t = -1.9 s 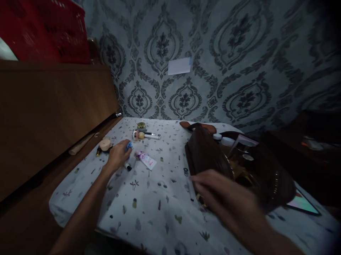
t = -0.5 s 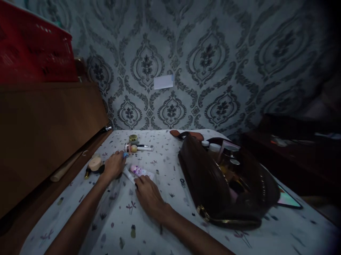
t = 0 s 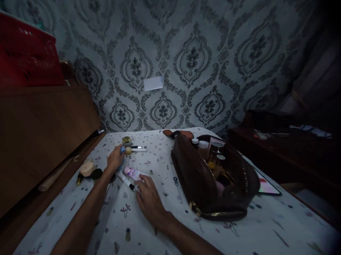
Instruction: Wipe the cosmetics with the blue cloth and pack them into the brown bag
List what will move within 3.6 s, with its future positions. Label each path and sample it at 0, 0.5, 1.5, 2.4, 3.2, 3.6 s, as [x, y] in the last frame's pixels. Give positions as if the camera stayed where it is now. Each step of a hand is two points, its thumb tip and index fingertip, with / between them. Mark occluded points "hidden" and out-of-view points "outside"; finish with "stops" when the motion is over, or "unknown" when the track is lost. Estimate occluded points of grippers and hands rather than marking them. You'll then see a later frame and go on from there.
blue cloth: [123, 149] [127, 152] [149, 160] [143, 165] hidden hidden
round pink compact: [127, 152] [132, 153] [150, 165] stops
left hand: [123, 152]/[123, 146] [129, 153]/[129, 150] [152, 161]/[148, 157] [142, 161]/[146, 158] [127, 155]/[124, 152] [130, 158]/[128, 153]
right hand: [140, 193]/[133, 184] [137, 195]/[136, 183] [140, 187]/[139, 183] [156, 185]/[150, 172] [153, 185]/[150, 180] [154, 185]/[150, 183]

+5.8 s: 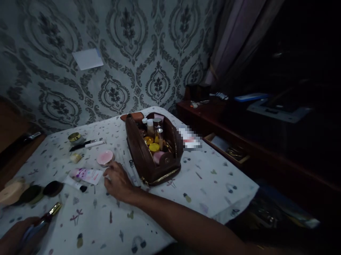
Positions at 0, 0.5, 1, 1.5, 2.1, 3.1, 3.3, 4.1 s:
blue cloth: hidden [88, 194] [88, 185] [103, 186] [91, 187] [95, 190] [94, 190] [96, 194]
gold-capped cosmetic bottle: hidden [100, 194] [104, 188] [110, 187] [108, 185] [104, 174] stops
right hand: [106, 180]/[102, 177] [100, 194]/[100, 188] [107, 194]/[111, 189] [109, 192]/[112, 187] [110, 187]/[108, 186] [98, 183]/[93, 180] [95, 193]/[91, 177] [102, 189]/[107, 186]

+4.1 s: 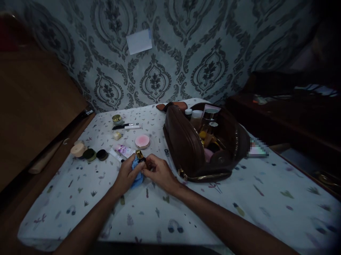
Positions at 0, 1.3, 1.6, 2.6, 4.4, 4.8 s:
blue cloth: [137, 171] [131, 174] [131, 174] [132, 149] hidden [140, 157]
gold-capped cosmetic bottle: [140, 157] [143, 167] [142, 166] [140, 162] hidden [154, 152]
left hand: [143, 160]/[141, 162] [132, 153]/[132, 161] [131, 153]/[132, 161] [127, 154]/[127, 148] unknown
right hand: [142, 169]/[146, 168] [142, 170]/[143, 165] [140, 169]/[144, 169] [143, 156]/[143, 166] [140, 177]/[141, 165] [145, 186]/[143, 153]

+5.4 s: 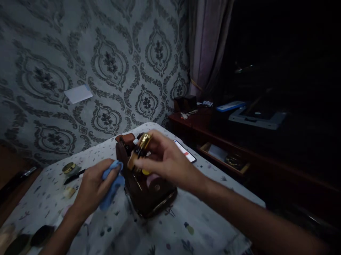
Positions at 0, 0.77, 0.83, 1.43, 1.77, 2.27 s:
gold-capped cosmetic bottle: [139, 150] [131, 132] [131, 133] [133, 136] [129, 149] [126, 151]
right hand: [131, 164]/[139, 148] [131, 136]/[130, 132] [132, 136]/[130, 134] [134, 139]/[134, 137] [134, 152]/[130, 151] [130, 154]/[128, 154]

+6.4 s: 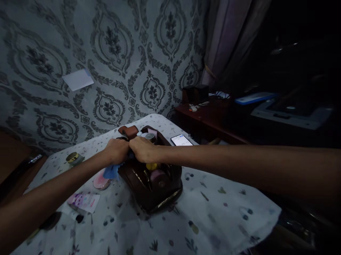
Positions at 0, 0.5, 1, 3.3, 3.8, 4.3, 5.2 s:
blue cloth: [111, 172] [113, 172] [114, 172] hidden hidden [140, 145] [114, 202]

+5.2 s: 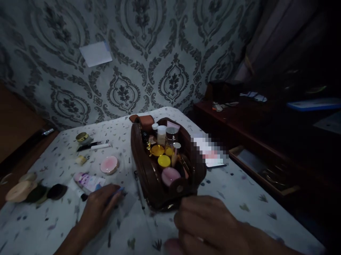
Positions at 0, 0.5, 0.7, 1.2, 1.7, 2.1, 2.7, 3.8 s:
blue cloth: [120, 191] [92, 199] [88, 194] [78, 199] [77, 194] [73, 197] [92, 197] [82, 208]
slim white tube with black cap: [79, 191] [79, 191] [79, 191] [79, 191] [79, 191] hidden hidden [105, 191]
left hand: [121, 192]/[122, 192] [126, 198]/[125, 199] [115, 192]/[116, 191] [83, 171]/[84, 173] [79, 165]/[83, 172] [69, 165]/[75, 164] [89, 192]/[96, 185] [80, 183]/[85, 188]
right hand: [170, 236]/outside [112, 224]/[113, 234] [102, 199]/[106, 204] [91, 191]/[87, 187] [83, 201]/[78, 192] [81, 204]/[78, 206] [91, 192]/[100, 189] [89, 190]/[97, 189]

